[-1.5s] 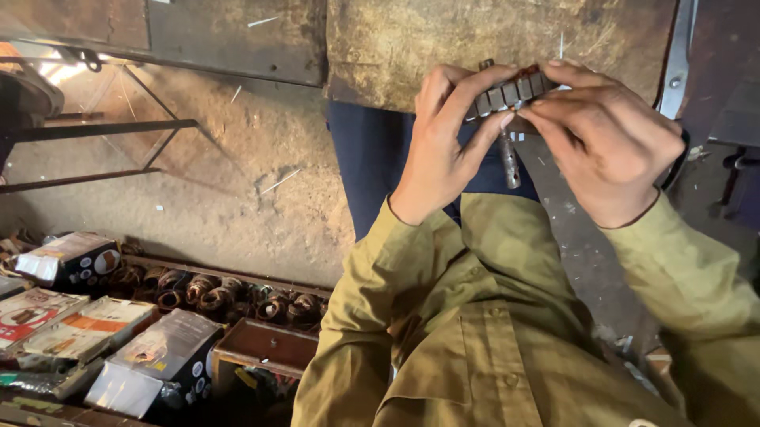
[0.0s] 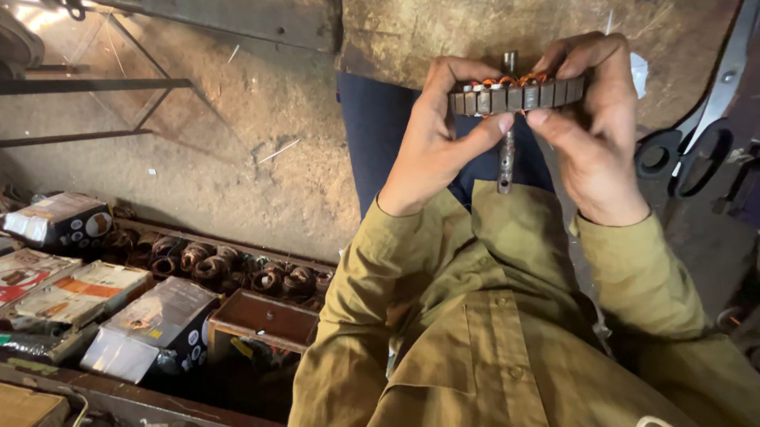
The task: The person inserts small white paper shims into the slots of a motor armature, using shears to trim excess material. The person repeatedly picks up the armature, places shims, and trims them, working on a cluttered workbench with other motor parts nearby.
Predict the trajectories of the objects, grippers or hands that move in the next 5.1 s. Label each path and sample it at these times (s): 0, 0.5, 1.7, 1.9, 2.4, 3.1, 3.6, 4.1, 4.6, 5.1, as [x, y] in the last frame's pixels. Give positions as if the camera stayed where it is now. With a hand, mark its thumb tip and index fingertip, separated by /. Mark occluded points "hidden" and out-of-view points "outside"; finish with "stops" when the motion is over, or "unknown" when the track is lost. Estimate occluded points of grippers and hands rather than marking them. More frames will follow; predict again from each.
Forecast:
motor armature with copper windings: [513, 96] [511, 39] [501, 24] stops
black-handled metal shears: [721, 95] hidden [692, 145] [652, 176] [542, 204] [542, 208] [705, 140] outside outside hidden
small white paper shim: hidden [583, 105] [528, 141] [536, 148] [535, 156] [532, 154] [529, 161] [534, 182] [485, 159] [443, 142]
left hand: [506, 121]/[492, 81] [497, 49]/outside [521, 147]/[526, 141] [529, 154]/[534, 147] [527, 163]/[531, 157] [524, 160]/[528, 153] [523, 168]/[523, 156] [520, 182]/[524, 170] [474, 161]/[472, 152] [434, 144]/[440, 135]
right hand: [533, 117]/[573, 78] [636, 70]/[677, 35] [651, 206]/[657, 193] [615, 220]/[587, 220] [517, 254]/[535, 237] [518, 260]/[531, 236] [639, 178]/[703, 167] [536, 215]/[542, 200] [494, 291]/[480, 262] unknown

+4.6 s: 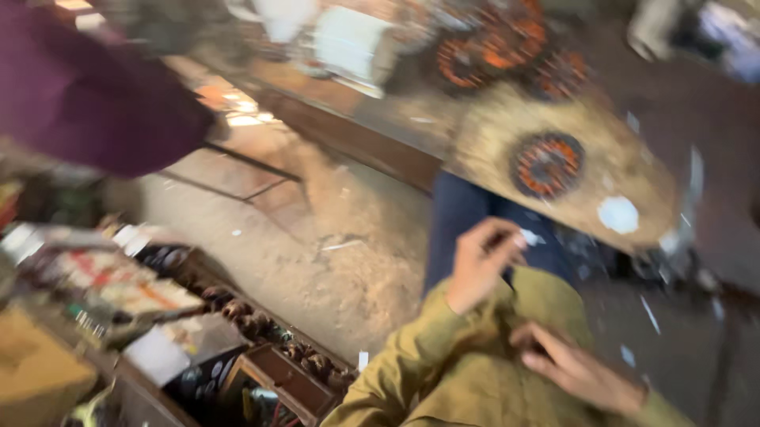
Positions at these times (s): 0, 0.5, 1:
small white paper shim: [528, 237] [504, 220] [514, 215]
left hand: [521, 240]/[520, 236] [498, 220]/[501, 219] [513, 212]/[515, 211]

